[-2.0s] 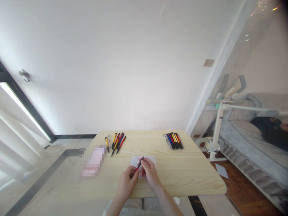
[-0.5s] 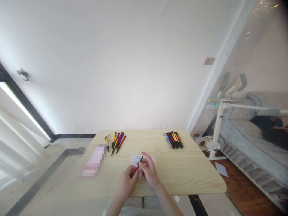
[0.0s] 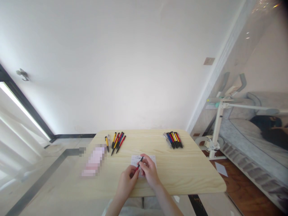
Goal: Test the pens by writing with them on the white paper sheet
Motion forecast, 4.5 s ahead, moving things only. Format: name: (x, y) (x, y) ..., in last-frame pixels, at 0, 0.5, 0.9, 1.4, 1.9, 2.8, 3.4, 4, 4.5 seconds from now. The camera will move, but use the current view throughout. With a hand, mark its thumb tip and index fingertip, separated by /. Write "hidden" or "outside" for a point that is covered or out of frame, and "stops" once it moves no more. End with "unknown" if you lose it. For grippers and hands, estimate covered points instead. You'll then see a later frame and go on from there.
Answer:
red pen with black grip: (136, 170) (136, 170) (136, 170) (136, 170) (136, 170) (137, 170) (137, 170) (137, 170) (141, 163)
right hand: (141, 162)/(141, 157) (142, 162)/(140, 157) (144, 159)/(140, 156) (143, 160)/(141, 160) (142, 161)/(141, 162) (143, 160)/(140, 161) (142, 161)/(140, 162) (144, 160)/(142, 159) (151, 156)/(150, 154)

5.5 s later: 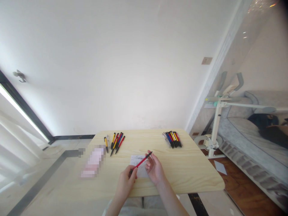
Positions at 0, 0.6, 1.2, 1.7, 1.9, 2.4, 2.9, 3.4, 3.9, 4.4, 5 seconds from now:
left hand: (137, 169)/(138, 171) (137, 169)/(137, 171) (137, 169)/(137, 171) (137, 169)/(137, 171) (137, 169)/(137, 171) (136, 168)/(137, 174) (134, 167)/(135, 179) (135, 168)/(135, 174) (135, 168)/(136, 171) (136, 168)/(136, 171) (137, 169)/(138, 172)

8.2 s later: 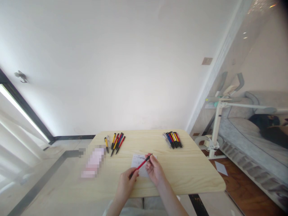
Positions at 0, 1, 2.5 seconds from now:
left hand: (138, 171)/(140, 172) (135, 168)/(135, 177) (137, 169)/(137, 169)

